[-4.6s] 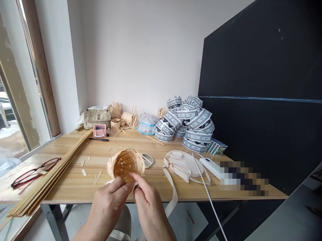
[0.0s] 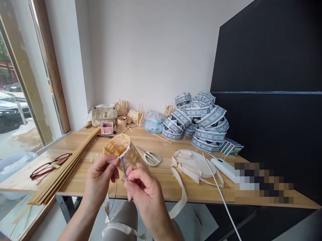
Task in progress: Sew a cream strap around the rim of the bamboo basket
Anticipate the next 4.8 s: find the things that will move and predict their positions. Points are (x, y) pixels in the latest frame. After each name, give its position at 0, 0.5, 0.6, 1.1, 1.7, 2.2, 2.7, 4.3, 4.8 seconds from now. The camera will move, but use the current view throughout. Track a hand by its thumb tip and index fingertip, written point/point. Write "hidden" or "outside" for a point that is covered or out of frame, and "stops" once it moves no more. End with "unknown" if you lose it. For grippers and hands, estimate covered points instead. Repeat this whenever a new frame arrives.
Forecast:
small woven bamboo basket: (124, 152) (118, 150) (120, 153) (107, 146) (104, 145) (115, 147) (103, 141) (85, 135) (76, 134)
cream fabric strap: (124, 153) (121, 151) (120, 151) (109, 145) (102, 142) (112, 144) (96, 137) (82, 137) (80, 139)
needle with dark thread: (125, 173) (135, 184) (146, 186) (147, 168) (169, 163) (103, 186) (127, 191) hidden hidden
left hand: (118, 161)/(119, 163) (115, 158)/(117, 161) (113, 156)/(115, 160) (104, 152)/(103, 153) (96, 149)/(97, 150) (107, 150)/(106, 152) (93, 143)/(91, 143) (79, 145)/(78, 145) (75, 146)/(77, 145)
right hand: (127, 176)/(130, 186) (145, 222)/(150, 221) (163, 218)/(160, 215) (154, 176)/(156, 175) (185, 169)/(181, 175) (120, 190)/(118, 182) (142, 206)/(138, 214) unknown

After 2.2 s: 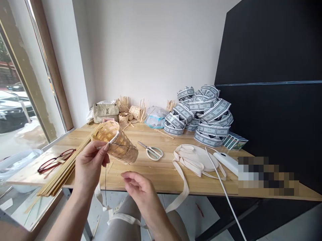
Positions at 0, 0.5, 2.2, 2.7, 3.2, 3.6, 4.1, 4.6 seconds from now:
small woven bamboo basket: (116, 142) (105, 136) (87, 131) (78, 130) (115, 142) (119, 145) (130, 150) (142, 157)
cream fabric strap: (113, 139) (97, 132) (84, 133) (82, 135) (130, 155) (133, 158) (134, 156) (146, 163)
needle with dark thread: (106, 179) (130, 184) hidden hidden hidden (136, 175) (155, 193) (158, 176)
left hand: (109, 145)/(108, 147) (95, 138)/(93, 138) (81, 141)/(80, 141) (78, 141)/(79, 141) (117, 163)/(124, 162) (120, 167)/(128, 165) (127, 160)/(131, 163) (139, 167)/(141, 167)
right hand: (122, 183)/(120, 176) (144, 198)/(140, 206) unknown

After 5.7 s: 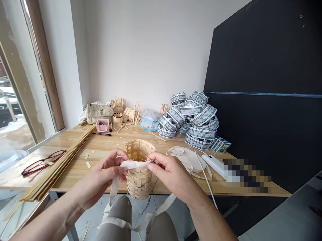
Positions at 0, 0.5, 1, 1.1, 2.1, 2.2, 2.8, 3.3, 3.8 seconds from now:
small woven bamboo basket: (139, 170) (139, 170) (139, 170) (139, 170) (140, 168) (140, 168) (137, 165) stops
cream fabric strap: (134, 165) (137, 163) (138, 164) (138, 164) (141, 161) (141, 161) (142, 158) stops
needle with dark thread: (152, 199) (151, 162) (151, 163) (151, 163) (151, 161) (151, 160) (149, 157) stops
left hand: (127, 167)/(127, 162) (132, 157)/(129, 160) (132, 158)/(133, 162) (132, 158)/(134, 162) (131, 163)/(137, 165) (132, 161)/(137, 163) (142, 155)/(131, 161) (143, 156)/(138, 162) (144, 154)/(132, 163)
right hand: (150, 163)/(147, 168) (148, 164)/(147, 169) (148, 164)/(146, 168) (148, 164)/(146, 168) (149, 164)/(148, 167) (149, 162)/(147, 165) (145, 159)/(143, 159) (144, 156)/(143, 160) (144, 159)/(141, 160)

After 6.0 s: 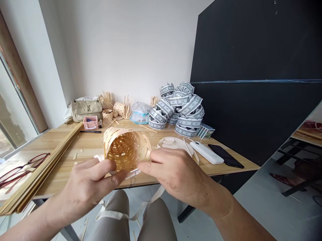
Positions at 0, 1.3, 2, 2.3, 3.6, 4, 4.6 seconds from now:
small woven bamboo basket: (126, 151) (128, 161) (129, 160) (130, 164) (121, 147) (120, 146) hidden
cream fabric strap: (132, 173) (134, 181) (133, 183) (134, 188) (123, 168) (120, 168) hidden
needle with dark thread: (135, 171) (132, 178) (132, 179) (130, 186) (117, 181) (117, 181) (130, 158)
right hand: (149, 162)/(142, 171) (142, 160)/(140, 173) (141, 159)/(142, 174) (134, 165)/(138, 178) (127, 168)/(114, 154) (126, 166)/(105, 150) (138, 159)/(135, 165)

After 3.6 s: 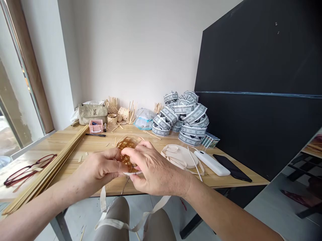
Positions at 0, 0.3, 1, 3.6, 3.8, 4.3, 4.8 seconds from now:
small woven bamboo basket: (129, 153) (128, 152) hidden (117, 144) (118, 146) (115, 149) (125, 164)
cream fabric strap: (130, 174) (127, 174) hidden (128, 155) (130, 158) (125, 159) (118, 159)
needle with dark thread: (124, 186) (124, 187) (138, 164) (135, 182) (128, 176) (138, 188) (137, 183)
right hand: (134, 174)/(122, 159) (133, 172)/(114, 155) (145, 166)/(143, 172) (145, 190)/(143, 180) (126, 179)/(125, 182) (148, 198)/(144, 214) (152, 191)/(143, 192)

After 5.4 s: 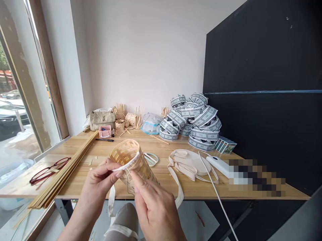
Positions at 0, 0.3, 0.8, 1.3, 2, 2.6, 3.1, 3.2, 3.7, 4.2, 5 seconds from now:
small woven bamboo basket: (132, 163) (131, 163) (124, 159) (131, 165) (135, 167) (132, 165) (131, 164) (133, 161) (111, 150) (83, 134) (108, 147)
cream fabric strap: (127, 164) (127, 164) (137, 172) (143, 178) (144, 187) (141, 186) (140, 186) (143, 178) (120, 165) (95, 144) (117, 163)
needle with dark thread: (128, 173) (128, 172) (137, 182) (139, 184) (143, 186) (148, 177) (152, 163) (180, 161) (258, 160) (207, 156) (130, 173)
left hand: (123, 170)/(123, 170) (122, 170)/(123, 170) (125, 178)/(132, 176) (130, 184)/(137, 183) (134, 185)/(140, 185) (132, 182)/(137, 182) (130, 183)/(137, 184) (125, 176)/(132, 178) (104, 168)/(112, 167) (81, 149)/(86, 149) (104, 168)/(110, 166)
right hand: (141, 187)/(129, 170) (141, 186)/(129, 170) (146, 188)/(135, 189) (147, 187)/(138, 194) (149, 189)/(137, 184) (150, 176)/(144, 180) (153, 164)/(151, 173) (174, 165)/(170, 172) (246, 159)/(255, 159) (215, 158)/(222, 160) (136, 174)/(140, 186)

